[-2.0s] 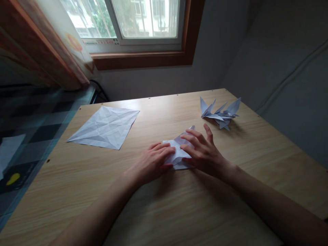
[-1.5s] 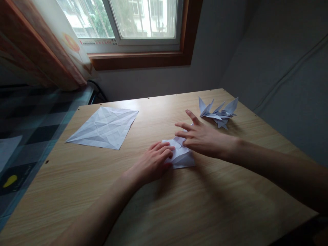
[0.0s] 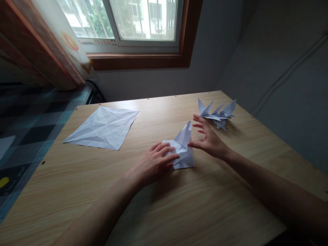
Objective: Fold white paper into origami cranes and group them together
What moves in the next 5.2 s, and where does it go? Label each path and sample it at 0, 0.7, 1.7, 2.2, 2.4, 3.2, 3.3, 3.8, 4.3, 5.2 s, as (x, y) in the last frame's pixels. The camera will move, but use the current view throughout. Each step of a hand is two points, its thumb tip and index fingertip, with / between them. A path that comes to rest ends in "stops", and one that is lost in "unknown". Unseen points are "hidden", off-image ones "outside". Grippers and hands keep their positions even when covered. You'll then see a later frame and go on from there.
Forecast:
left hand: (172, 164)/(179, 158) (171, 164)/(181, 159) (171, 164)/(180, 159) (172, 164)/(180, 154) (172, 165)/(180, 156) (172, 165)/(179, 156) (172, 165)/(180, 156) (172, 163)/(170, 156) (170, 160)/(174, 155) (170, 158)/(174, 155)
right hand: (186, 142)/(192, 115) (193, 130)/(191, 133) (195, 115)/(193, 115) (181, 138)/(179, 130) (180, 141)/(172, 135) (172, 126)/(169, 118) (175, 125)/(171, 117) (182, 140)/(175, 134) (181, 155)/(176, 144) (180, 177)/(178, 151)

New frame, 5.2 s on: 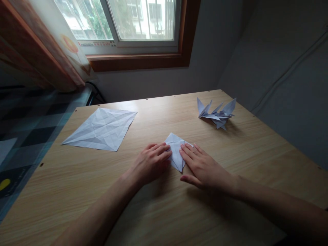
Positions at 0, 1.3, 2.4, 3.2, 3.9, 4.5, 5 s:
partly folded white origami paper: (176, 151) (176, 150) (179, 139) (176, 147) (172, 151) (176, 154) (174, 154)
left hand: (169, 159)/(172, 156) (165, 159)/(170, 155) (166, 158)/(164, 144) (169, 163)/(169, 159) (166, 157)/(160, 156) (169, 161)/(169, 160) (172, 170)/(171, 158)
right hand: (179, 178)/(177, 152) (182, 151)/(182, 132) (182, 143)/(178, 144) (182, 164)/(182, 160) (180, 163)/(180, 167) (179, 183)/(168, 183) (182, 156)/(179, 158)

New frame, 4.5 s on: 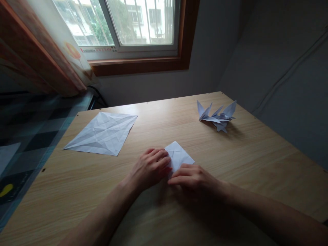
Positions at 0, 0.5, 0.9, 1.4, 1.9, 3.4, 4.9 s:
partly folded white origami paper: (177, 158) (175, 158) (174, 158) (174, 156) (173, 156) (175, 159) (172, 152)
left hand: (171, 166)/(170, 163) (173, 175)/(173, 162) (174, 177)/(172, 163) (171, 176)/(178, 162) (174, 186)/(178, 165) (175, 178)/(165, 166) (164, 160)/(162, 167)
right hand: (180, 188)/(170, 188) (184, 160)/(180, 162) (180, 154)/(175, 147) (183, 160)/(179, 163) (177, 164)/(174, 151) (187, 167)/(184, 161) (169, 173)/(167, 167)

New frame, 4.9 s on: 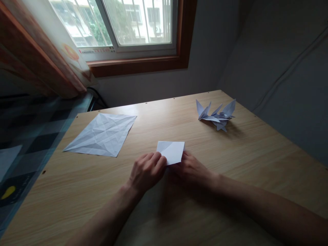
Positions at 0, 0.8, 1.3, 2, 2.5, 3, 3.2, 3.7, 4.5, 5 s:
left hand: (163, 160)/(161, 168) (170, 173)/(171, 145) (167, 163)/(168, 140) (168, 165)/(173, 163) (163, 160)/(167, 159) (167, 158)/(165, 158) (167, 155)/(168, 140) (163, 151)/(154, 131) (161, 145)/(162, 150) (159, 145)/(159, 151)
right hand: (168, 174)/(166, 167) (170, 175)/(165, 160) (176, 175)/(168, 161) (178, 173)/(173, 166) (179, 174)/(178, 167) (180, 164)/(178, 161) (180, 164)/(177, 165) (178, 163)/(177, 166) (177, 166)/(176, 168) (172, 172)/(172, 172)

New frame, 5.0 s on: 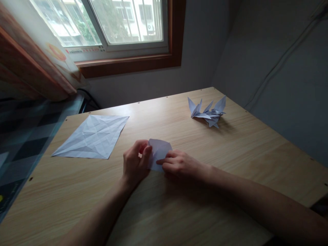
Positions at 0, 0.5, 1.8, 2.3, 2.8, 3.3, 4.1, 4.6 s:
partly folded white origami paper: (159, 154) (160, 148) (169, 140) (170, 139) (169, 140) (170, 141) (175, 144) (176, 146)
left hand: (149, 146)/(150, 152) (145, 148)/(141, 146) (162, 161)/(165, 161) (161, 163)/(170, 157) (162, 164)/(170, 159) (168, 171)/(173, 159) (172, 179)/(177, 165) (172, 181)/(178, 168)
right hand: (164, 171)/(165, 172) (165, 172)/(163, 165) (175, 147)/(175, 150) (174, 144)/(180, 120) (174, 142)/(176, 143) (173, 141)/(175, 141) (179, 126)/(179, 130) (180, 124)/(178, 126)

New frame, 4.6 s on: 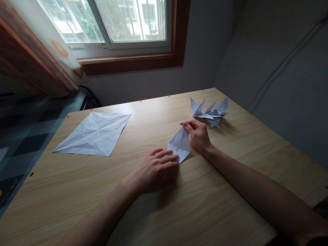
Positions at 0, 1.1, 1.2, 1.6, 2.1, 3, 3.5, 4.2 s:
partly folded white origami paper: (179, 145) (170, 152) (169, 151) (170, 151) (169, 154) (169, 156) (167, 155) (165, 155)
left hand: (174, 179)/(180, 167) (170, 166)/(170, 148) (171, 169)/(170, 148) (173, 170)/(166, 152) (166, 161)/(160, 165) (164, 160)/(168, 146) (160, 160)/(163, 144) (159, 162)/(160, 143)
right hand: (183, 123)/(180, 125) (169, 163)/(166, 143) (168, 166)/(168, 141) (168, 170)/(172, 143) (185, 163)/(170, 145) (182, 163)/(175, 160) (186, 173)/(179, 161) (170, 167)/(172, 157)

